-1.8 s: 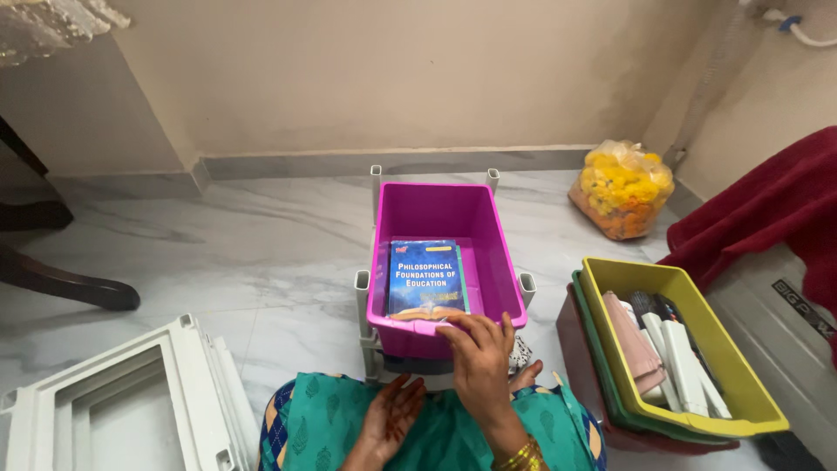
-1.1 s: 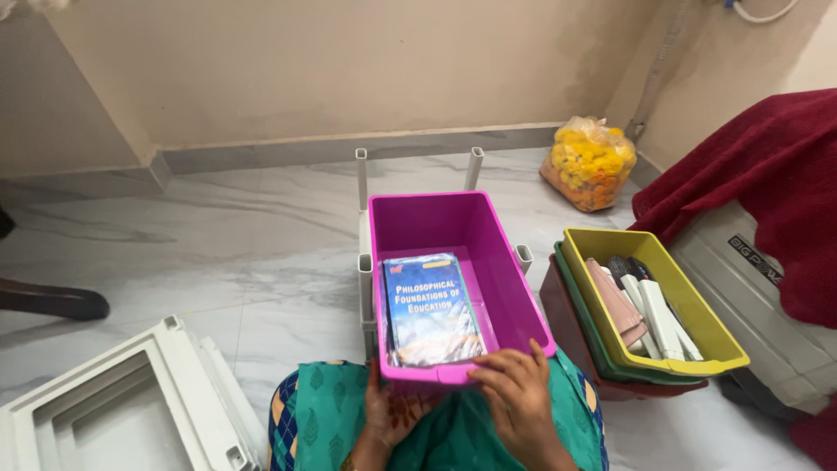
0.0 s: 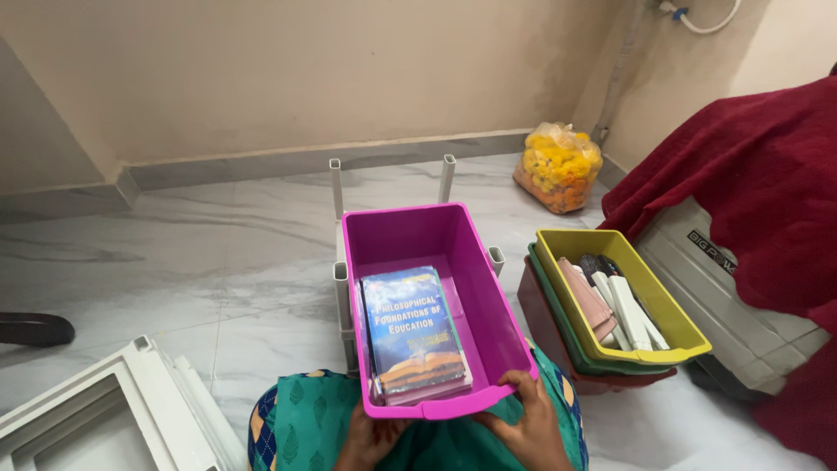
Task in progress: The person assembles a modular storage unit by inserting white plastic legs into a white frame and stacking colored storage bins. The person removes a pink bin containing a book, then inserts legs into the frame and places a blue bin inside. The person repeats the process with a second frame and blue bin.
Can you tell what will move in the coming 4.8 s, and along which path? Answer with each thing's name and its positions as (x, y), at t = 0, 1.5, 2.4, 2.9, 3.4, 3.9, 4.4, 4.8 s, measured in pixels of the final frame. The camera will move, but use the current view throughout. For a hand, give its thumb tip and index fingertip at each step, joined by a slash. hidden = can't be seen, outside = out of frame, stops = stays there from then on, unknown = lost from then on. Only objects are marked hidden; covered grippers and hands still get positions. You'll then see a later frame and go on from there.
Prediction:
pink plastic bin with a book: (432, 307) (580, 316) (645, 263) stops
left hand: (375, 386)/(399, 376) (500, 418)/(505, 379) (609, 322)/(588, 296) (632, 311)/(597, 284) (621, 327)/(596, 303) (509, 328)/(495, 294) (390, 319)/(386, 307) (491, 299)/(475, 264)
right hand: (477, 414)/(502, 376) (701, 438)/(718, 427) (722, 314)/(738, 295) (706, 326)/(726, 306) (700, 328)/(735, 291) (634, 340)/(668, 328) (507, 280)/(494, 267) (501, 284)/(485, 275)

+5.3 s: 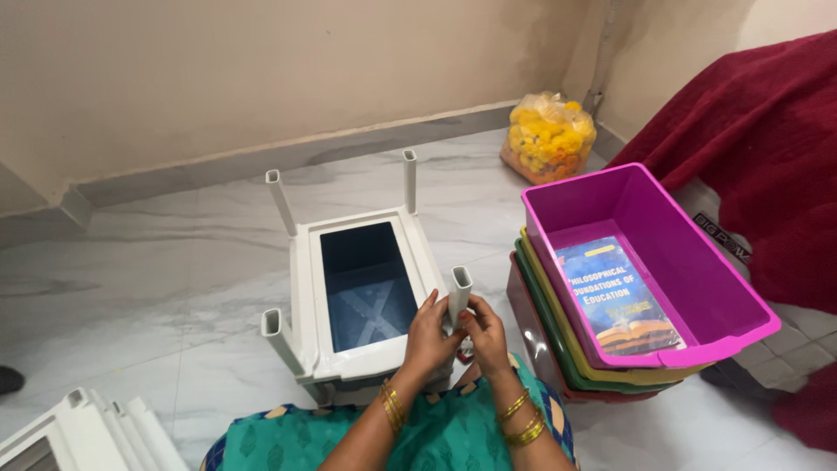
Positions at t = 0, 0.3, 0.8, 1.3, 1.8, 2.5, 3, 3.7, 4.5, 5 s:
white plastic leg: (458, 298) (460, 300) (459, 302) (460, 303) (460, 296) (459, 307) (513, 281) (610, 300) hidden hidden
white plastic leg: (284, 344) (284, 344) (284, 344) (284, 344) (284, 344) (284, 344) (284, 344) (284, 344) (284, 344) (301, 341)
left hand: (465, 332)/(454, 297) (470, 334)/(455, 300) (465, 339)/(454, 312) (466, 337)/(449, 298) (465, 337)/(453, 303) (466, 337)/(451, 300) (464, 338)/(459, 312) (454, 365)/(457, 353) (333, 366)/(281, 345) (328, 360)/(301, 338)
right hand: (461, 313)/(456, 299) (461, 310)/(457, 286) (457, 331)/(451, 302) (457, 324)/(452, 297) (457, 320)/(454, 296) (459, 323)/(455, 298) (525, 280)/(505, 266) (609, 304)/(615, 278) (356, 375)/(353, 328) (300, 374)/(296, 342)

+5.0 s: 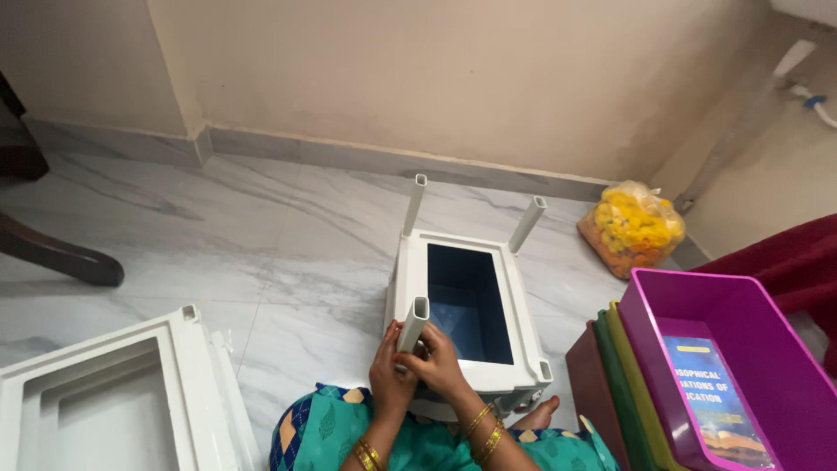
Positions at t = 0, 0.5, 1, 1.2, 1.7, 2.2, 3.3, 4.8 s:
white plastic leg: (412, 327) (414, 328) (417, 331) (421, 332) (417, 330) (414, 317) (711, 376) (711, 379)
left hand: (415, 354)/(398, 325) (411, 352)/(400, 322) (414, 351)/(401, 322) (414, 349)/(400, 322) (413, 349)/(401, 323) (416, 349)/(400, 322) (413, 353)/(395, 330) (521, 245)/(514, 228)
right hand: (398, 357)/(400, 327) (403, 353)/(403, 329) (403, 355)/(403, 329) (403, 355)/(404, 331) (402, 352)/(402, 329) (404, 339)/(404, 323) (695, 396)/(730, 404) (510, 259)/(518, 240)

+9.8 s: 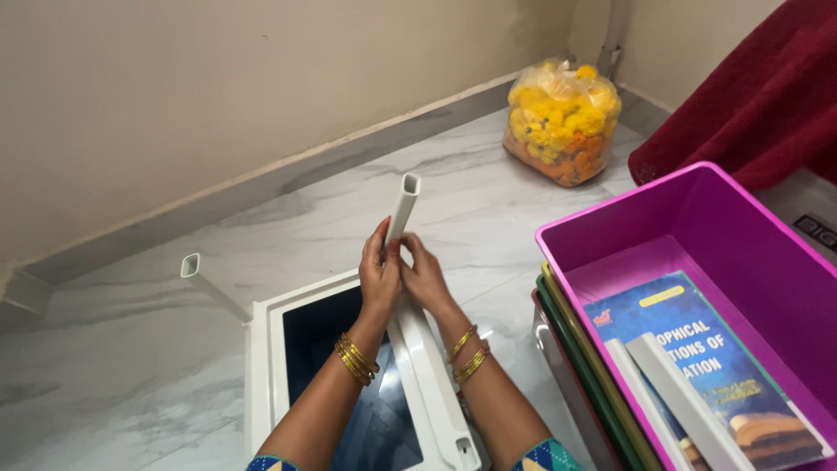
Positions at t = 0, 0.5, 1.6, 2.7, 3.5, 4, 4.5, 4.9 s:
white plastic leg: (400, 217) (406, 247) (676, 351) stops
white plastic leg: (216, 289) (216, 289) (216, 289) (216, 289) (237, 279) (242, 277) (247, 275) (249, 274)
left hand: (394, 238)/(385, 218) (398, 312)/(380, 265) outside (313, 340)/(282, 309) (304, 337)/(284, 309) (296, 338)/(271, 307) stops
right hand: (393, 253)/(394, 233) (395, 314)/(393, 275) (686, 411)/(744, 365) (268, 315)/(275, 280) (265, 301)/(270, 277) stops

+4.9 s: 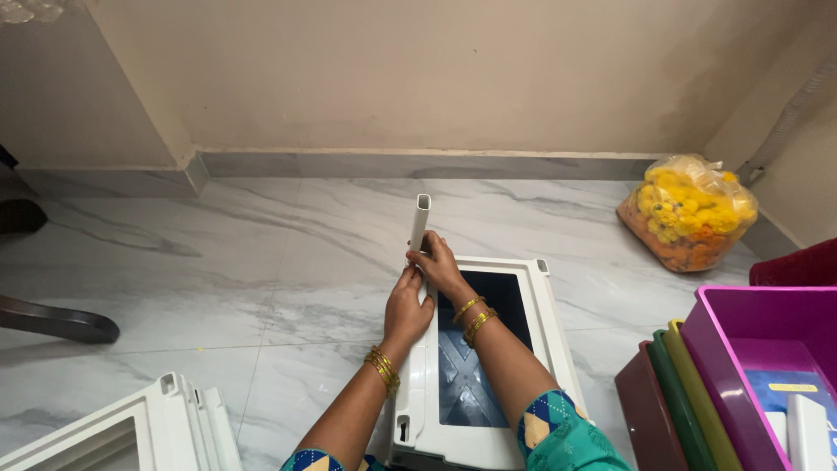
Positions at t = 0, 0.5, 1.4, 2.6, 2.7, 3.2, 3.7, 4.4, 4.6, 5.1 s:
white plastic leg: (418, 228) (419, 221) (426, 220) (676, 360) (754, 409) outside outside stops
left hand: (429, 295)/(418, 262) (429, 296)/(418, 264) (427, 297)/(416, 267) (656, 444)/(637, 409) outside/(717, 456) outside outside (407, 429)/(393, 403) (376, 413)/(368, 389) (399, 407)/(389, 378)
right hand: (408, 254)/(413, 242) (410, 251)/(415, 240) (416, 241)/(421, 234) (636, 415)/(670, 348) (711, 455)/(749, 388) outside outside (582, 392)/(586, 377) (583, 386)/(578, 377) (571, 389)/(562, 379)

